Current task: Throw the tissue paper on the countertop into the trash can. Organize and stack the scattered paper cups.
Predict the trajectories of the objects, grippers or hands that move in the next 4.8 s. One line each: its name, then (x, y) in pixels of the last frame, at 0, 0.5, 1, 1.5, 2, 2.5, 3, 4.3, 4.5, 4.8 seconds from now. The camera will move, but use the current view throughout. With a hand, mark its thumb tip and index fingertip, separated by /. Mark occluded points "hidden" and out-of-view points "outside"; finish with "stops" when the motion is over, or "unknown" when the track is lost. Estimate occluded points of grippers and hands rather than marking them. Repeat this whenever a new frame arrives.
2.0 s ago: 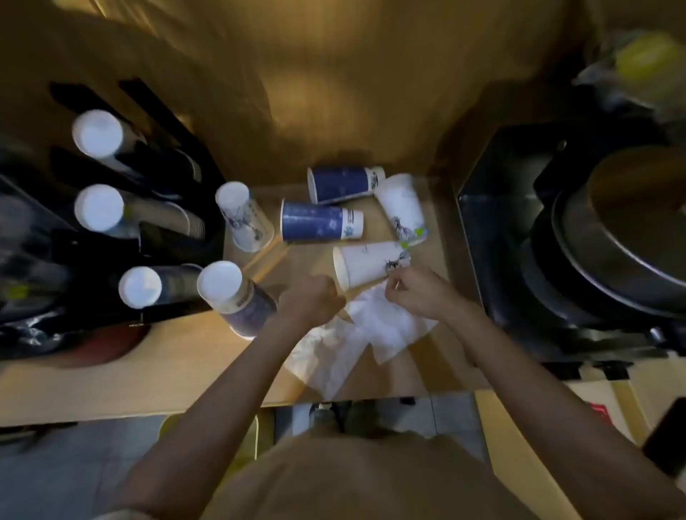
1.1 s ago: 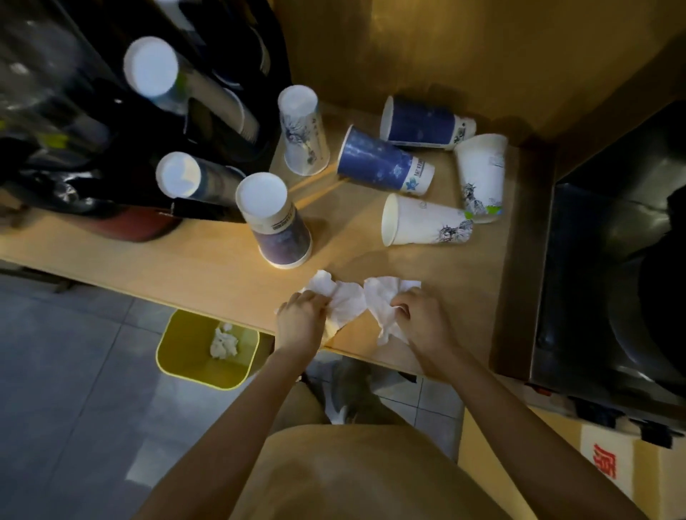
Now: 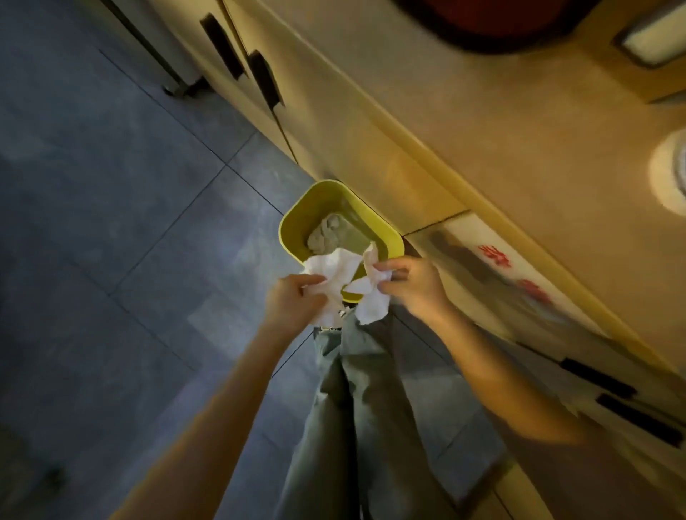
white tissue paper: (331, 277) (349, 260) (341, 263) (327, 236) (327, 236) (327, 236) hidden hidden hidden hidden
white tissue paper: (371, 287) (366, 251) (356, 242) (350, 232) hidden hidden hidden hidden hidden hidden
left hand: (322, 295)/(325, 278) (336, 260)/(343, 257) (351, 264)/(349, 259) (338, 226)/(336, 239) outside outside outside outside outside outside
right hand: (381, 287)/(376, 266) (373, 250)/(369, 247) (367, 254)/(364, 250) (374, 222)/(372, 226) outside outside outside unknown

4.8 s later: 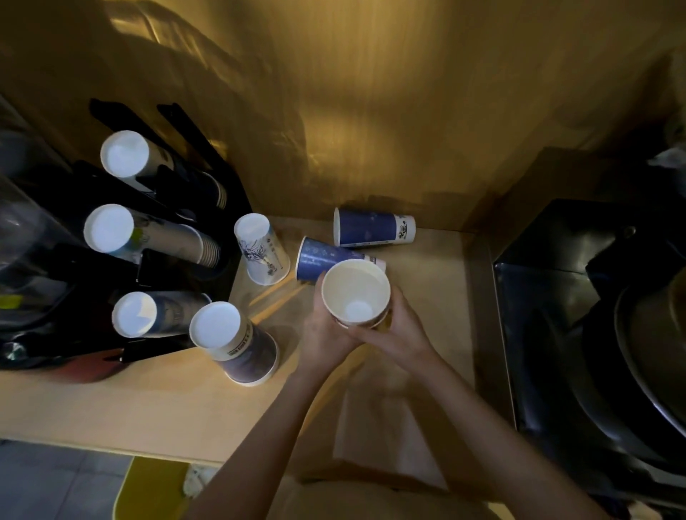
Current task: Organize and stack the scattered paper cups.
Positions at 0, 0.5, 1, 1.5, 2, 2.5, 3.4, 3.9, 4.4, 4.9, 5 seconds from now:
white printed paper cup with green mark: (355, 319) (347, 326) (326, 312) (328, 312) (329, 318) (329, 318) (365, 322) (446, 341) (440, 344) (439, 334) (439, 334)
white printed paper cup with green mark: (356, 294) (350, 296) (325, 289) (326, 289) (330, 299) (330, 299) hidden hidden hidden hidden hidden
white printed paper cup with blue mark: (262, 249) (262, 249) (267, 254) (262, 232) (352, 183) (334, 249) (368, 284) (462, 312) stops
left hand: (382, 321)/(337, 272) (336, 323)/(320, 264) (271, 251)/(267, 202) (260, 223)/(255, 181) (328, 242)/(294, 215) (344, 299)/(299, 211) (375, 318)/(347, 253) (464, 346)/(447, 273) (429, 327)/(434, 278) (317, 263)/(328, 219) (312, 275)/(321, 222)
right hand: (346, 331)/(372, 277) (338, 326)/(366, 263) (314, 318)/(337, 259) (314, 322)/(339, 260) (343, 257)/(352, 220) (325, 278)/(356, 221) (384, 280)/(376, 269) (494, 313)/(491, 298) (481, 298)/(488, 285) (395, 232)/(397, 204) (380, 233)/(383, 199)

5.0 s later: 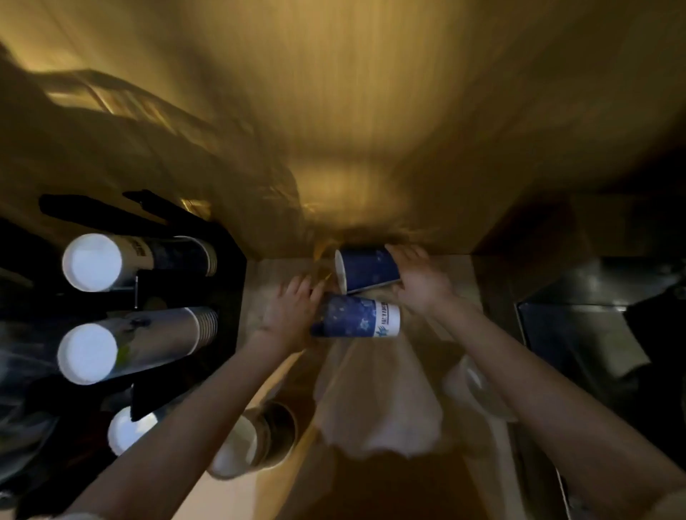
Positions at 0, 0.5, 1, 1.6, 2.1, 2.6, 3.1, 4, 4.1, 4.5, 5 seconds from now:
blue paper cup: (353, 317) (348, 318) (317, 321) (306, 377) (398, 452) (396, 417) (407, 383) (383, 393) stops
blue paper cup: (373, 268) (374, 270) (379, 263) (379, 392) (393, 417) (395, 435) (403, 400) (380, 386) stops
nested pair of blue-purple paper cups: (255, 441) (255, 441) (255, 441) (255, 441) (255, 441) (255, 441) (255, 441) (255, 441) (255, 441) (243, 451) (255, 396)
left hand: (321, 336)/(324, 275) (320, 345)/(323, 293) (314, 352)/(296, 263) (324, 391)/(282, 285) (430, 490)/(394, 365) (418, 448)/(385, 366) (423, 411)/(393, 343) (240, 504)/(245, 478) (206, 519)/(211, 502) (260, 480)/(223, 429) (222, 436)/(209, 371)
right hand: (391, 283)/(389, 242) (367, 291)/(363, 244) (364, 295)/(395, 245) (366, 428)/(397, 369) (360, 439)/(383, 385) (401, 395)/(381, 404) (388, 391)/(393, 374) (325, 438)/(309, 407) (285, 449)/(256, 395) (230, 468)/(193, 420) (271, 410)/(278, 345)

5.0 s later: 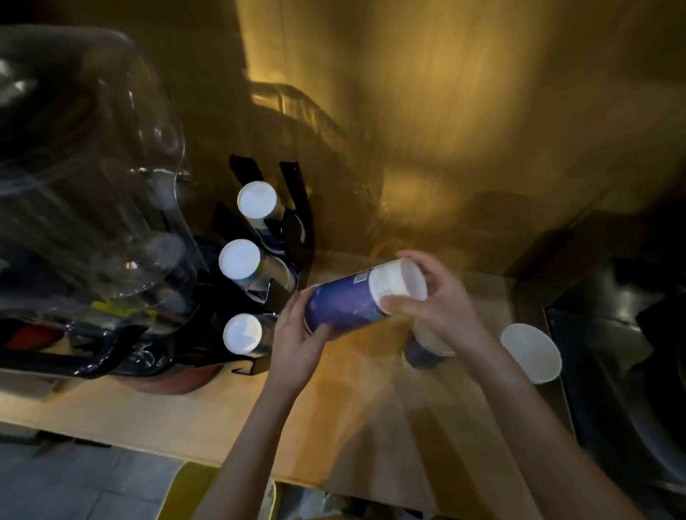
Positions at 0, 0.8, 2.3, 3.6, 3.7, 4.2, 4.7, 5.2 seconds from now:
white printed paper cup with blue mark: (532, 353) (532, 353) (528, 348) (606, 327) (576, 338) (536, 351) stops
nested pair of blue-purple paper cups: (362, 297) (363, 307) (480, 393) (483, 395) (480, 397) (476, 398) (472, 392) (460, 385)
left hand: (333, 323)/(319, 288) (403, 290)/(364, 231) (513, 365)/(481, 328) (490, 354)/(482, 332) (489, 355)/(481, 332) (493, 364)/(477, 331) (523, 372)/(490, 325) (502, 345)/(491, 333)
right hand: (380, 300)/(393, 255) (400, 265)/(397, 251) (505, 357)/(552, 327) (616, 315)/(684, 293) (569, 329)/(638, 308) (521, 337)/(563, 322) (491, 329)/(499, 291) (488, 305)/(481, 280)

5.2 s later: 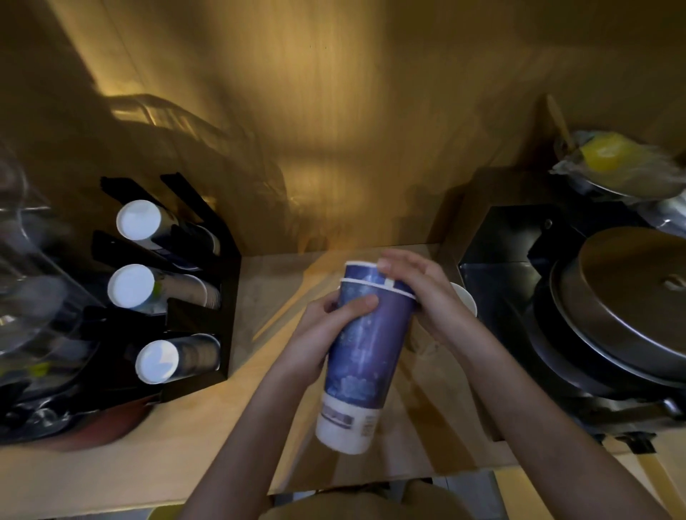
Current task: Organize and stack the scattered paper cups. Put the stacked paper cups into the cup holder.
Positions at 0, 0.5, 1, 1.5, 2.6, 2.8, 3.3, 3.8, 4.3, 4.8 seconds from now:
blue paper cup: hidden hidden (362, 337) (362, 337) (235, 228) (211, 207) (50, 65) (77, 143) (151, 205) (155, 207)
nested pair of blue-purple paper cups: (363, 357) (366, 349) (373, 243) (364, 296) (306, 270) (259, 260) (81, 196) hidden hidden hidden
left hand: (386, 309)/(383, 301) (379, 317)/(382, 315) (404, 268)/(349, 186) (384, 333)/(345, 266) (319, 301)/(278, 226) (266, 285)/(227, 215) (71, 215)/(23, 152) (77, 141)/outside (150, 212)/(109, 169) (157, 212)/(118, 182)
right hand: (369, 275)/(371, 253) (391, 236)/(383, 228) (353, 235)/(390, 175) (343, 315)/(367, 265) (331, 264)/(306, 310) (272, 221)/(233, 252) (92, 189)/(113, 120) (90, 226)/(124, 161) (130, 238)/(166, 201) (148, 234)/(157, 193)

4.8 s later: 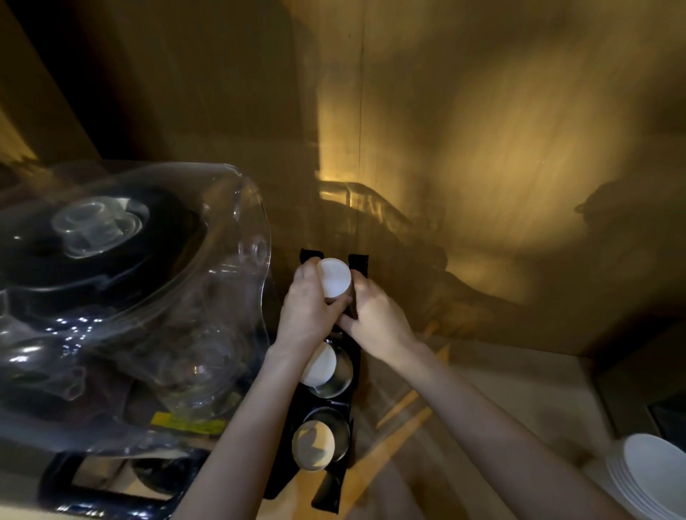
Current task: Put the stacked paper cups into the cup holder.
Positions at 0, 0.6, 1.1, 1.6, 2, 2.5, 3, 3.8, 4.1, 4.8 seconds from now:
white printed paper cup with green mark: (616, 480) (616, 480) (619, 499) (610, 494) (522, 379) (429, 359) (326, 414) (304, 441) (318, 436) (326, 433)
white printed paper cup with blue mark: (657, 472) (657, 472) (641, 470) (613, 423) (498, 363) (426, 434) hidden hidden hidden hidden
left hand: (351, 294)/(320, 258) (516, 382)/(517, 339) outside/(626, 444) (667, 493)/(590, 380) (556, 420)/(486, 330) (500, 504)/(414, 404) outside/(247, 402) (315, 481)/(287, 417) (331, 459)/(308, 411) (340, 454)/(308, 417)
right hand: (334, 312)/(346, 271) (569, 377)/(564, 357) (647, 517)/outside (647, 466)/(662, 413) (587, 413)/(587, 413) (467, 405)/(396, 405) outside/(341, 416) (324, 466)/(322, 425) (348, 450)/(329, 444) (343, 440)/(332, 440)

